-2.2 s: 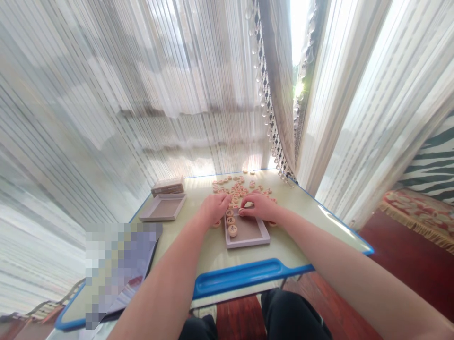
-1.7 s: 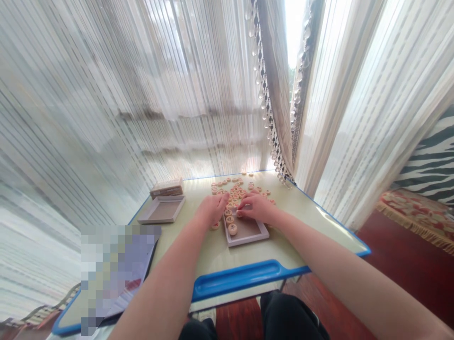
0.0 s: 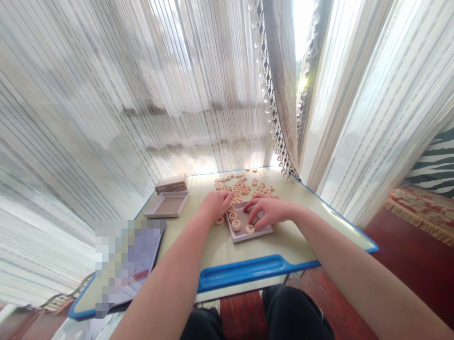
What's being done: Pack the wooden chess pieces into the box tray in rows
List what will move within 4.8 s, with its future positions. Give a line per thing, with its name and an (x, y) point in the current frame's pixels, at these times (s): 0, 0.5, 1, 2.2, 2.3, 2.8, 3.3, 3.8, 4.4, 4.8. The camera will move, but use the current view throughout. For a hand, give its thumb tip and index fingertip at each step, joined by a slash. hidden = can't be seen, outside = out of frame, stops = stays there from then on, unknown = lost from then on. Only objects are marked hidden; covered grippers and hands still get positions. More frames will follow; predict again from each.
round wooden chess piece: (250, 229) (240, 232) (237, 233) stops
round wooden chess piece: hidden hidden hidden hidden hidden hidden (265, 187) (265, 184) (245, 223) (246, 216)
right hand: (257, 230)/(250, 226) (247, 234)/(246, 228) (244, 236)/(243, 227) (246, 218)/(239, 210) (249, 206)/(241, 197) (259, 190)/(256, 191) (266, 191)/(260, 190) (266, 188)/(260, 183) (247, 222)/(241, 218) (252, 225)/(245, 216)

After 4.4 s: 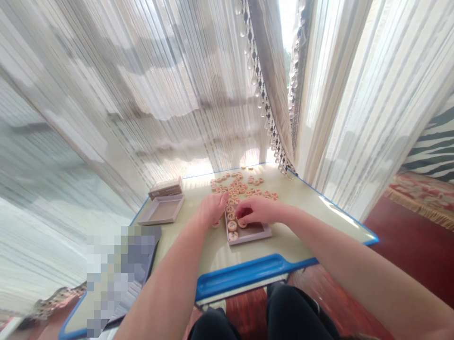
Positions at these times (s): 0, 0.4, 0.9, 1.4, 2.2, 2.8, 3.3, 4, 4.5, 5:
round wooden chess piece: (243, 224) (243, 216) (245, 210) (232, 233) (233, 230) (243, 232) (245, 229) (238, 233) (236, 235) (233, 234)
left hand: (228, 193)/(226, 205) (228, 193)/(225, 207) (230, 193)/(225, 207) (229, 196)/(224, 208) (233, 198)/(227, 206) (233, 199)/(228, 205) (232, 200)/(228, 205) stops
right hand: (244, 223)/(238, 219) (249, 226)/(242, 216) (246, 218)/(243, 213) (238, 241)/(231, 234) (236, 239)/(232, 230) (249, 227)/(245, 225) (253, 228)/(241, 223) (243, 240)/(241, 232) (241, 240)/(240, 233) (240, 238)/(241, 235)

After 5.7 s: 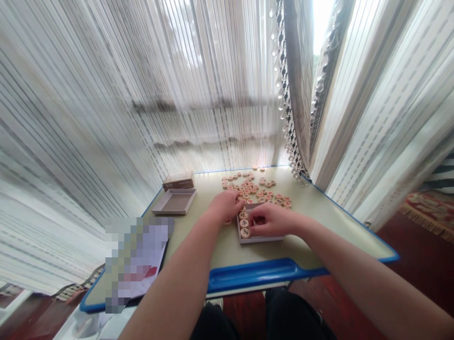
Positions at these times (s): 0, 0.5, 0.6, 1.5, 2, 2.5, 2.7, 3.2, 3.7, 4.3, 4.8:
left hand: (245, 200)/(240, 198) (241, 196)/(241, 197) (240, 196)/(240, 197) (240, 197)/(240, 199) (239, 196)/(240, 198) (238, 197)/(240, 197) (238, 197)/(240, 199) (233, 195)/(239, 195) stops
right hand: (253, 232)/(252, 231) (255, 226)/(251, 229) (255, 226)/(252, 231) (254, 217)/(248, 218) (255, 212)/(248, 212) (265, 192)/(260, 191) (273, 190)/(267, 187) (263, 192)/(261, 191) (265, 192)/(262, 190) (266, 193)/(264, 191) (263, 196)/(261, 197)

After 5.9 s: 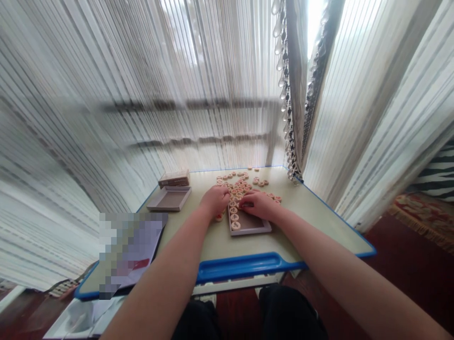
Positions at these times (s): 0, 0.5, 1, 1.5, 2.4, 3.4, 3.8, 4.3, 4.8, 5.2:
left hand: (228, 194)/(229, 199) (228, 196)/(231, 199) (230, 197)/(232, 202) (230, 198)/(233, 202) (230, 197)/(232, 202) (224, 194)/(224, 195) (216, 195)/(219, 194) (221, 195)/(216, 199) (224, 191)/(221, 191) (223, 192)/(222, 195)
right hand: (243, 208)/(239, 208) (244, 206)/(243, 203) (242, 207)/(241, 205) (245, 207)/(243, 205) (242, 207)/(246, 206) (250, 199)/(250, 201) stops

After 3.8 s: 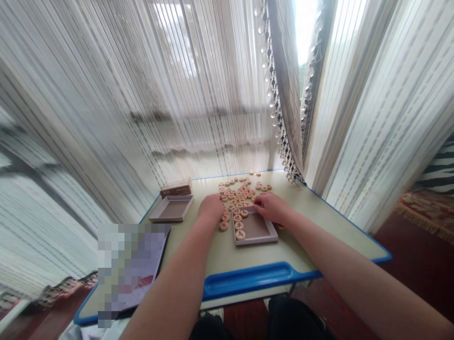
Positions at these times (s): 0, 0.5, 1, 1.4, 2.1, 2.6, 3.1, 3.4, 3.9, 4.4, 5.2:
left hand: (219, 202)/(222, 201) (225, 202)/(219, 206) (227, 198)/(224, 197) (226, 199)/(225, 201) (228, 200)/(228, 203) (222, 202)/(227, 197) (223, 203)/(229, 202) (223, 203)/(230, 199) (228, 206)/(236, 202) (226, 206)/(234, 204) (226, 206)/(237, 201)
right hand: (254, 205)/(255, 207) (254, 205)/(255, 207) (255, 203)/(257, 206) (255, 203)/(257, 206) (254, 204)/(256, 207) (253, 205)/(255, 208) (253, 205)/(255, 208) (253, 205)/(254, 207) (260, 194)/(263, 200) (249, 203)/(244, 195) (247, 206)/(243, 205)

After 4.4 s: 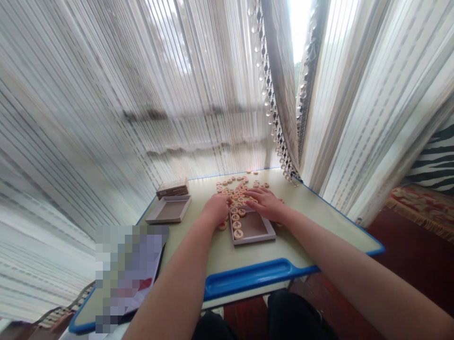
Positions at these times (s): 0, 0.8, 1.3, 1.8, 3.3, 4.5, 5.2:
round wooden chess piece: hidden hidden hidden hidden hidden (248, 201) (253, 209)
left hand: (225, 205)/(232, 203) (225, 205)/(235, 200) (228, 206)/(237, 202) (227, 206)/(235, 201) (236, 196)/(236, 193) (232, 201)/(236, 205) (231, 200)/(234, 207)
right hand: (247, 201)/(243, 194) (246, 205)/(242, 203) (247, 203)/(244, 202) (248, 202)/(245, 203) (262, 190)/(261, 187) (249, 203)/(245, 201) (254, 208)/(249, 208)

